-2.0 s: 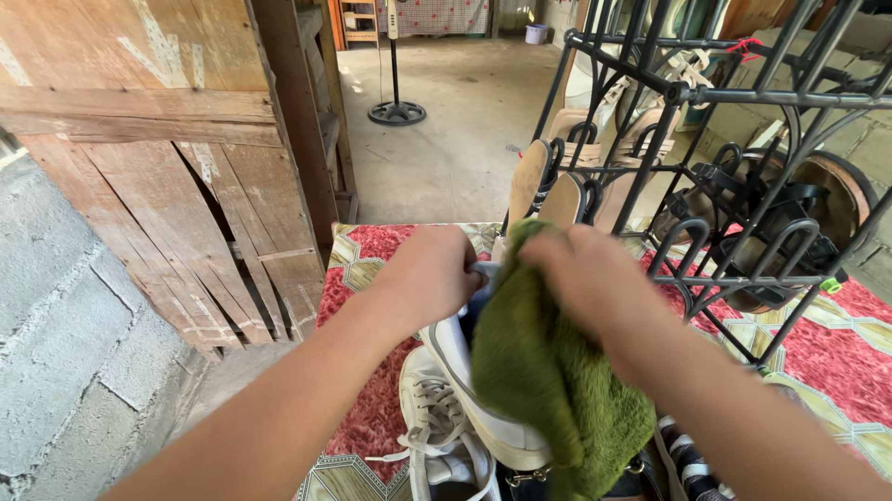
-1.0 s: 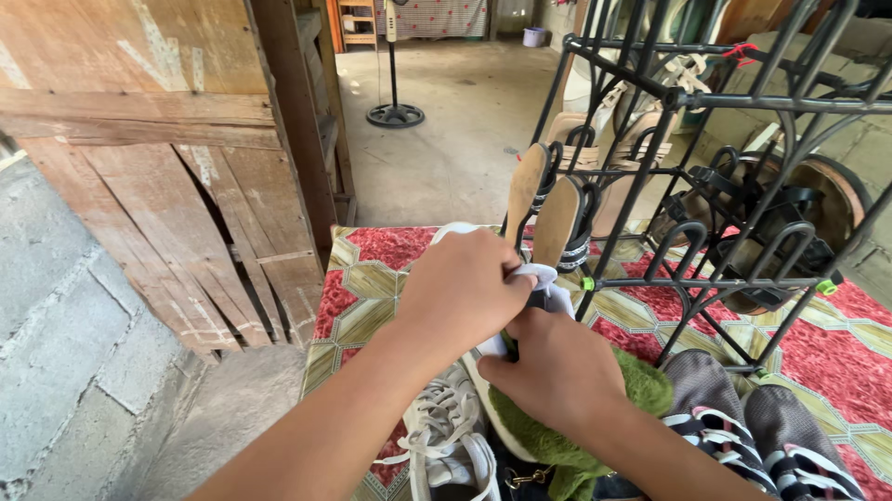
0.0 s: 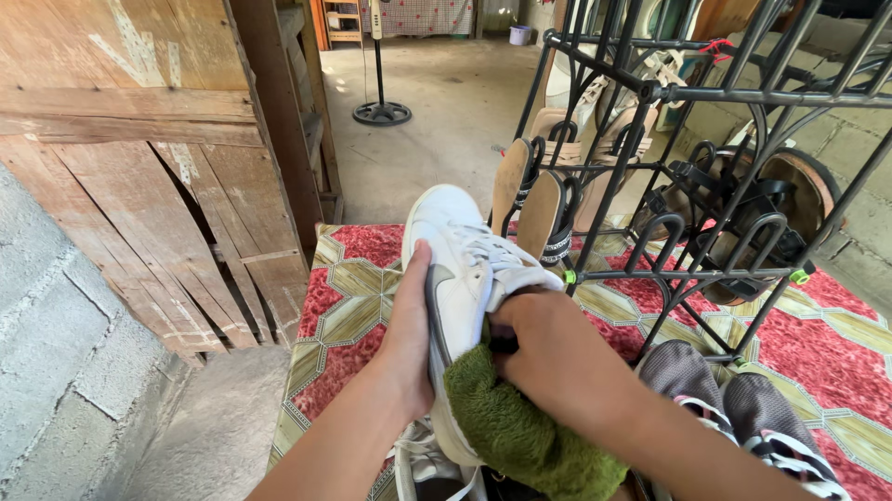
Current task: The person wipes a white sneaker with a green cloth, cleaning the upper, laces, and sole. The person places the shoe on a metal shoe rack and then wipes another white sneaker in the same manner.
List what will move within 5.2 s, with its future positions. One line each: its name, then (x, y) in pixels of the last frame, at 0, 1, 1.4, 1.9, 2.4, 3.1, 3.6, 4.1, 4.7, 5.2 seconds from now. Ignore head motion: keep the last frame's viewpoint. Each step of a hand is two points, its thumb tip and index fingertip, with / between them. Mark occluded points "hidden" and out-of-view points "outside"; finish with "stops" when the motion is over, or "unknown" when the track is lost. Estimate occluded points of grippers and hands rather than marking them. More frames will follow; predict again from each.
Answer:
white sneaker with grey swoosh: (467, 299) (499, 313) (519, 309) (506, 326) (519, 315) (521, 320) (518, 310) (521, 314) (507, 331) (507, 316)
green cloth: (523, 424) (566, 457) (619, 446) (612, 471) (632, 456) (623, 447) (613, 422) (624, 438) (625, 454) (602, 414)
left hand: (421, 241)/(499, 276) (449, 246)/(527, 288) (426, 194)/(463, 235) (434, 211)/(515, 234) (441, 192)/(525, 222) (441, 199)/(520, 222) (432, 191)/(512, 213) (440, 194)/(523, 215) (429, 211)/(499, 224) (420, 196)/(503, 209)
right hand: (503, 358)/(488, 328) (553, 380)/(535, 362) (593, 361)/(591, 353) (518, 357)/(510, 331) (501, 343)/(502, 314) (483, 335)/(483, 305) (472, 305)/(473, 280) (496, 334)/(495, 306) (481, 334)/(462, 303) (474, 314)/(473, 278)

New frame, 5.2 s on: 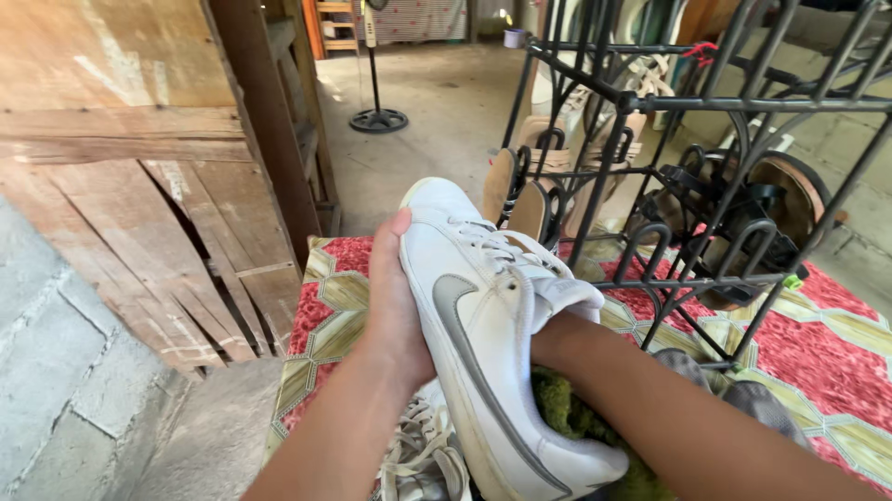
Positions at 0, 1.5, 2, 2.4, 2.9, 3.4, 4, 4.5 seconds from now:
white sneaker with grey swoosh: (488, 327) (509, 332) (480, 302) (487, 302) (476, 289) (462, 306) (457, 253) (445, 253)
green cloth: (585, 424) (601, 444) (550, 458) (543, 457) (530, 451) (529, 400) (514, 342) (499, 344)
left hand: (396, 209)/(482, 219) (470, 269)/(536, 299) (432, 237)/(509, 269) (445, 243)/(495, 274) (426, 235)/(497, 254) (435, 253)/(499, 278) (435, 286)/(500, 302) (426, 280)/(498, 290)
right hand: (456, 324)/(456, 287) (499, 357)/(498, 331) (513, 401)/(478, 390) (518, 405)/(460, 395) (516, 378)/(485, 375) (548, 338)/(528, 285) (488, 378)/(470, 317) (484, 375)/(470, 296)

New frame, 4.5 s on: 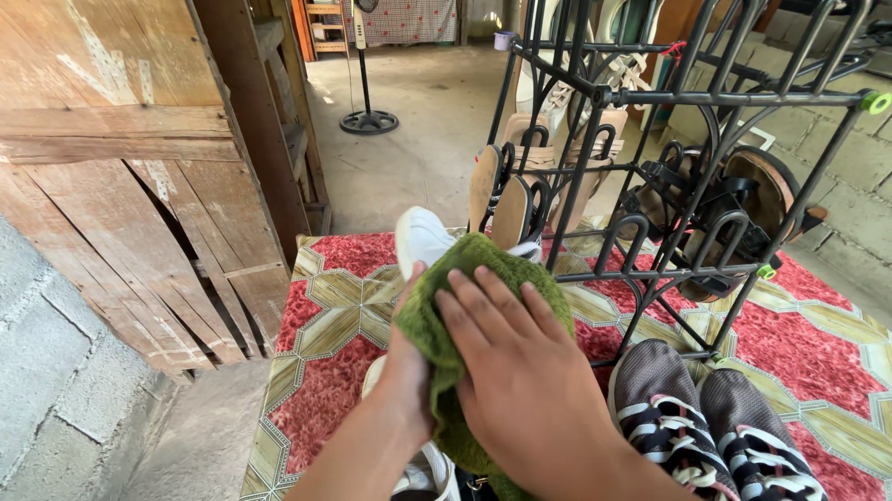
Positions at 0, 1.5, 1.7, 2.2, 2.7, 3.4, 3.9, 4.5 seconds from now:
white sneaker with grey swoosh: (429, 248) (422, 215) (411, 216) (431, 254) (423, 213) (476, 298) (448, 175) (442, 253)
green cloth: (481, 334) (454, 343) (457, 357) (486, 368) (460, 362) (483, 315) (512, 253) (511, 259)
left hand: (411, 275)/(482, 283) (380, 223)/(485, 240) (382, 248)/(491, 259) (406, 247)/(494, 257) (408, 253)/(497, 262) (418, 221)/(494, 224) (396, 118)/(487, 132) (345, 193)/(430, 177)
right hand: (468, 365)/(452, 288) (455, 316)/(432, 245) (460, 308)/(434, 232) (467, 293)/(452, 221) (449, 281)/(442, 214) (468, 217)/(457, 158) (513, 202)/(542, 160) (513, 247)/(561, 272)

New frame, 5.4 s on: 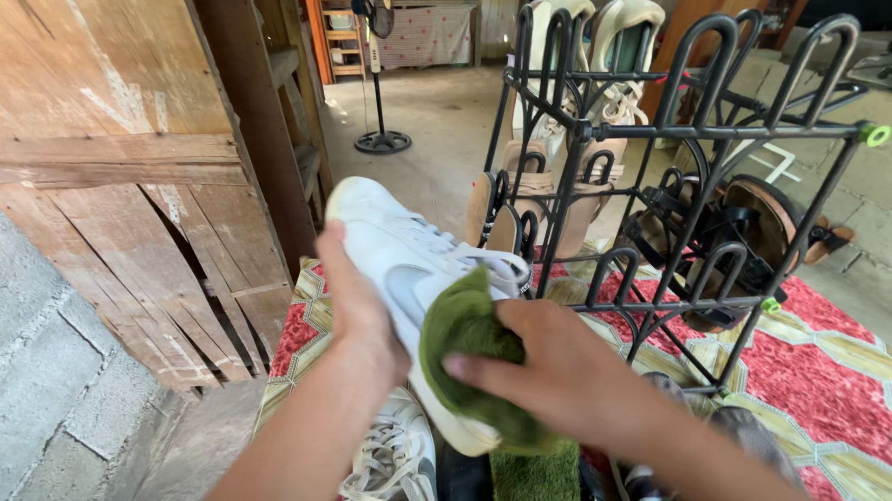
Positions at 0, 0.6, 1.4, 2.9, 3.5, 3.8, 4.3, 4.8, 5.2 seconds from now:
white sneaker with grey swoosh: (418, 292) (414, 297) (402, 297) (393, 277) (392, 257) (419, 294) (427, 304) (400, 286) (407, 286)
green cloth: (491, 369) (483, 359) (455, 380) (465, 359) (436, 364) (532, 388) (528, 436) stops
left hand: (332, 218)/(415, 230) (319, 214)/(407, 214) (300, 266)/(371, 254) (332, 254)/(419, 242) (330, 240)/(430, 240) (292, 221)/(387, 217) (306, 233)/(387, 207) (295, 206)/(380, 191) (305, 196)/(400, 193)
right hand: (446, 370)/(493, 365) (448, 375)/(488, 365) (482, 387)/(448, 311) (442, 369)/(416, 300) (449, 379)/(427, 311) (583, 321)/(560, 296) (561, 344)/(532, 365) (519, 340)/(517, 318) (485, 320)/(470, 266)

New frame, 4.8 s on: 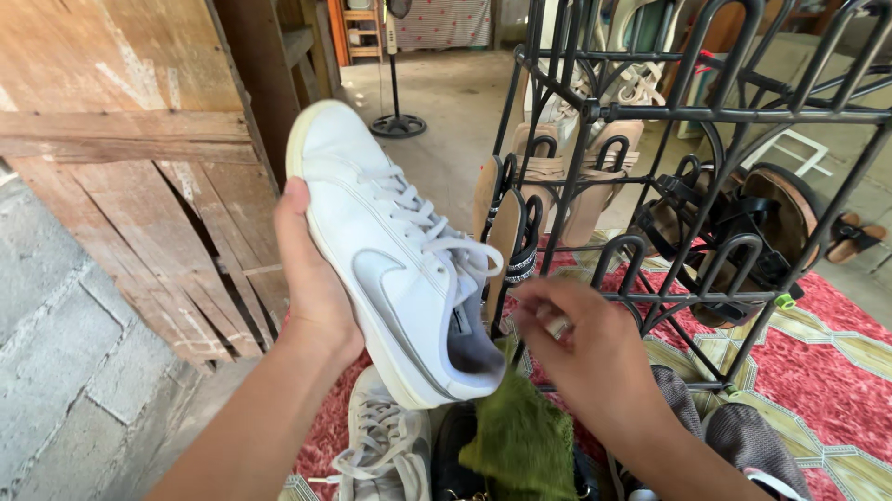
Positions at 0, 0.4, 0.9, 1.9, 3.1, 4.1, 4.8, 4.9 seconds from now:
white sneaker with grey swoosh: (397, 264) (404, 265) (426, 256) (443, 277) (443, 270) (437, 275) (427, 252) (432, 252)
left hand: (286, 178)/(379, 167) (298, 169)/(400, 168) (352, 152)/(447, 172) (365, 187)/(450, 202) (381, 190)/(449, 212) (383, 208)/(453, 239) (361, 167)/(429, 186) (371, 173)/(437, 198)
right hand: (519, 323)/(518, 301) (482, 302)/(467, 245) (473, 284)/(459, 236) (500, 286)/(494, 245) (481, 294)/(479, 248) (482, 300)/(471, 262) (506, 271)/(492, 242) (503, 273)/(492, 243)

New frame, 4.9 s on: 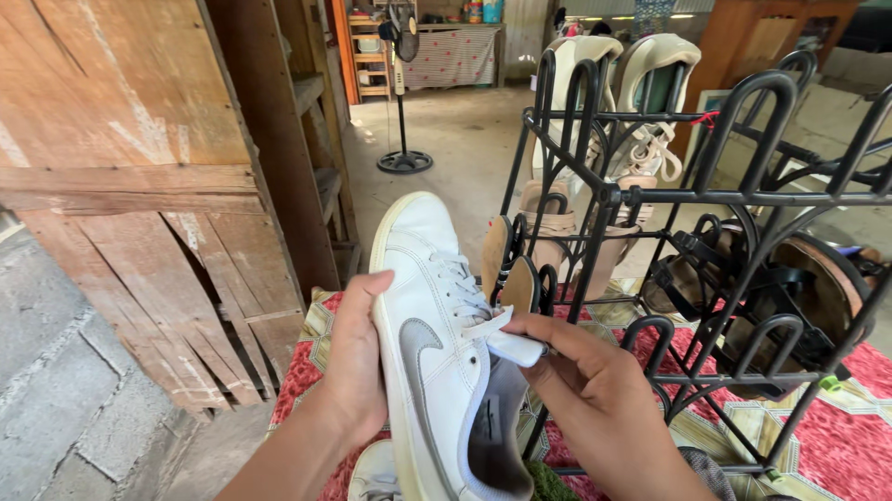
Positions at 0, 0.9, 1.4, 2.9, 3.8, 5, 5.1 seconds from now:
white sneaker with grey swoosh: (446, 348) (470, 314) (430, 146) hidden (539, 100) stops
green cloth: (551, 484) (551, 484) (551, 484) (551, 484) (518, 488) (500, 471) (503, 466)
left hand: (384, 267)/(452, 285) (429, 209)/(486, 231) (395, 37)/(453, 65) unknown
right hand: (523, 370)/(510, 334) (550, 379)/(550, 328) (537, 386)/(531, 359) (535, 416)/(538, 410) outside/(530, 477) (526, 453)/(513, 423) (525, 447)/(517, 417)

